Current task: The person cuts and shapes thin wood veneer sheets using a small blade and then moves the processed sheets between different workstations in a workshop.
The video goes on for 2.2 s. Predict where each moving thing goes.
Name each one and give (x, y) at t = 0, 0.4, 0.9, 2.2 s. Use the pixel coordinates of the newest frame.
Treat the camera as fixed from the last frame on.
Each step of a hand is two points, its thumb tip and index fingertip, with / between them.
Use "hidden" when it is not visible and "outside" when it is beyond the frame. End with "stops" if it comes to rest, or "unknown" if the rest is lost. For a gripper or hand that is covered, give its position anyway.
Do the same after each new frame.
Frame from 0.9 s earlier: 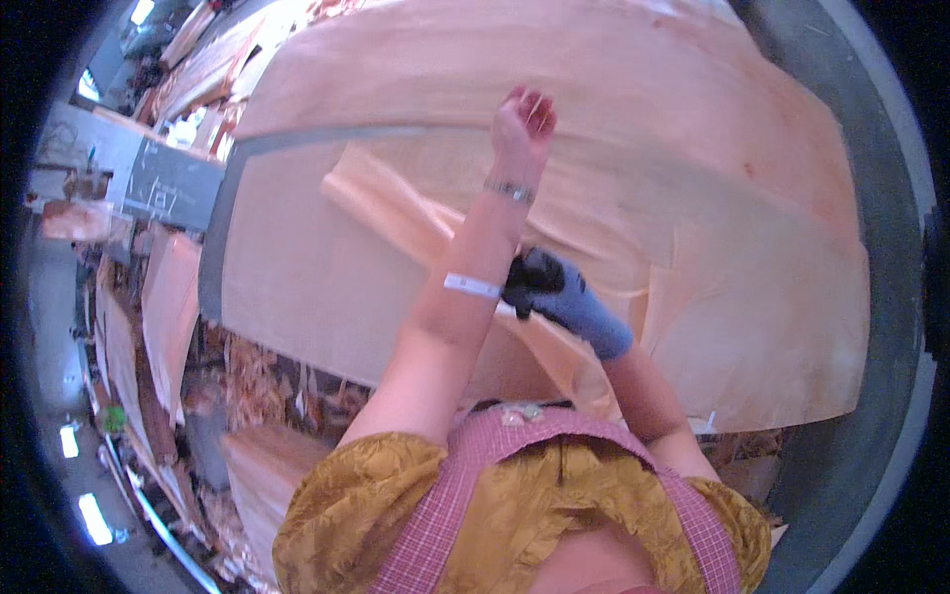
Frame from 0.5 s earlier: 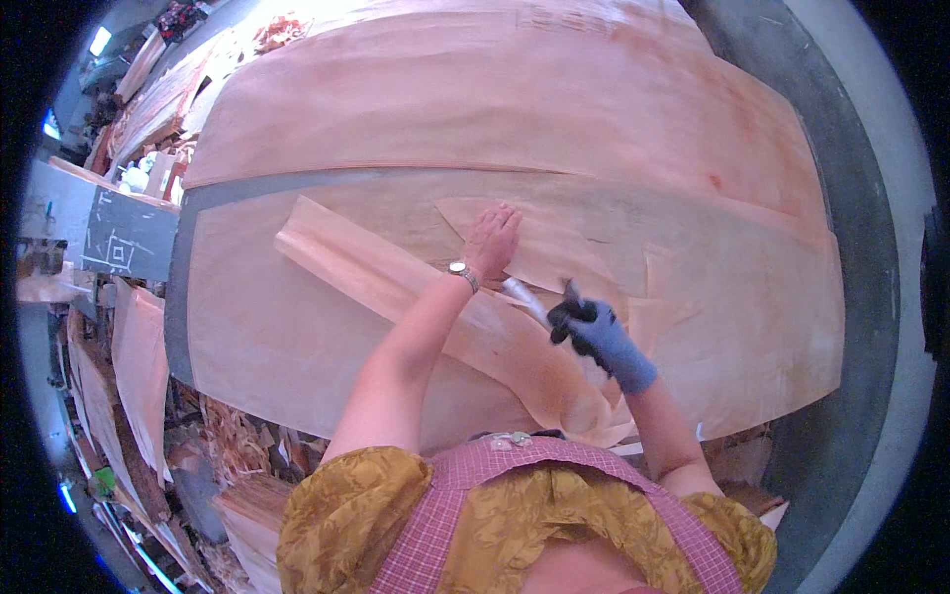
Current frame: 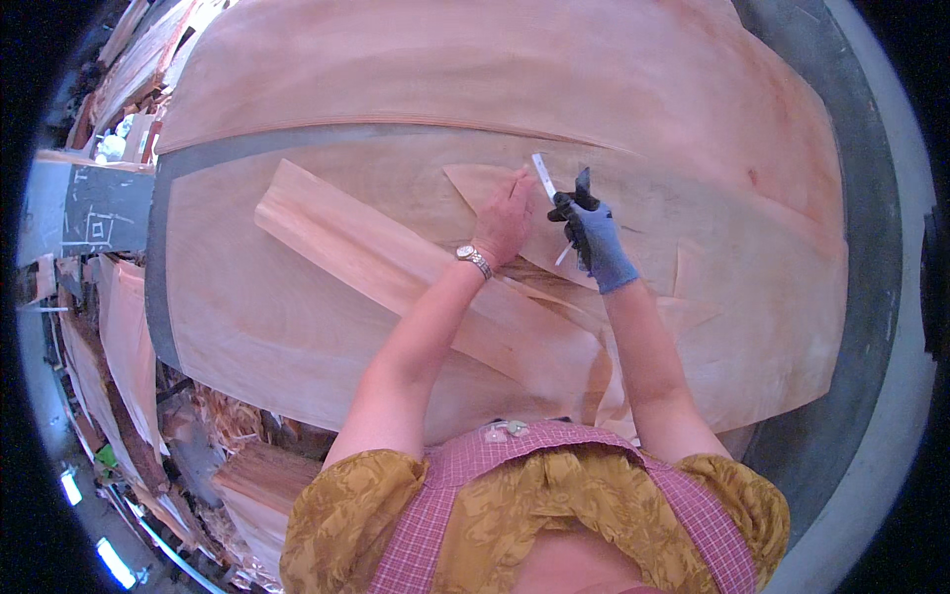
small dark blade: (583, 181) (571, 187) (643, 231) (516, 207)
white tape strip: (564, 254) (591, 250) (620, 246) (632, 252)
left hand: (529, 203)/(534, 180) (540, 203)/(543, 181) (601, 247)/(609, 219) (591, 323)/(594, 300)
right hand: (565, 196)/(557, 197) (567, 203)/(569, 202) (636, 248)/(646, 254) (522, 234)/(535, 227)

